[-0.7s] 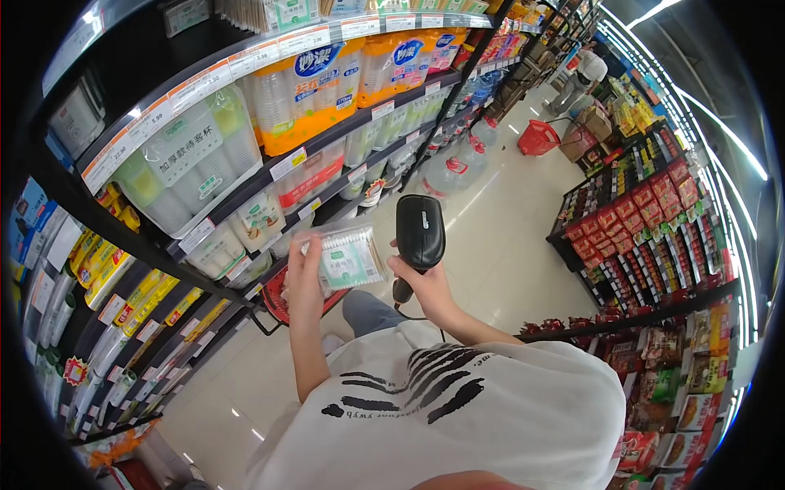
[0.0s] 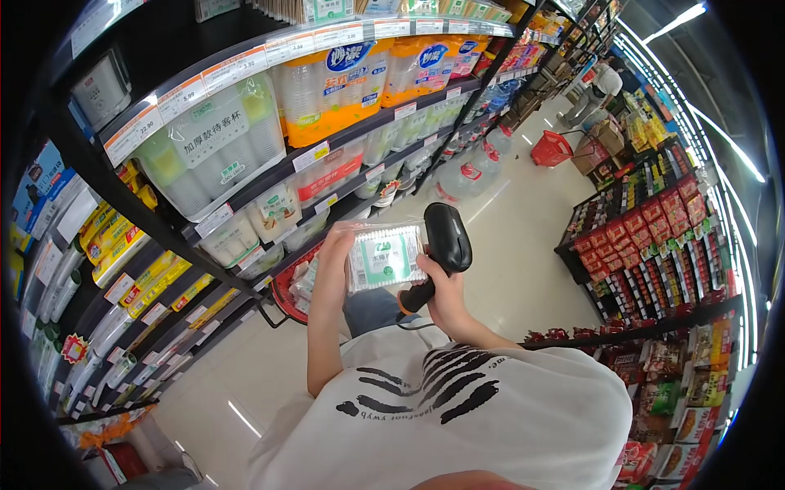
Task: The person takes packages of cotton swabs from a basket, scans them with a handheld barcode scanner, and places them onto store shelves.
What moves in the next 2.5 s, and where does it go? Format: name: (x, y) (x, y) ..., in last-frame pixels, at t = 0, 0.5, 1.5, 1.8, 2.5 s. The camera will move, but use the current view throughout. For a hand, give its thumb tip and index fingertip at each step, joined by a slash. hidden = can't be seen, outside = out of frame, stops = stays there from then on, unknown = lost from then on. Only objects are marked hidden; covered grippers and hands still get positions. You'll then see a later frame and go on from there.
clear cotton swab pack with green label: (385, 256) (345, 221) (356, 236) (362, 243) (395, 241)
black handheld barcode scanner: (444, 249) (431, 244) (419, 246) (423, 239) (452, 240)
left hand: (345, 231)/(361, 229) (323, 222)/(337, 212) (316, 233)/(312, 222) (352, 251)/(338, 215) (360, 234)/(383, 224)
right hand: (419, 259)/(425, 247) (413, 249)/(411, 236) (393, 259)/(400, 240) (399, 251)/(404, 236) (429, 247)/(436, 232)

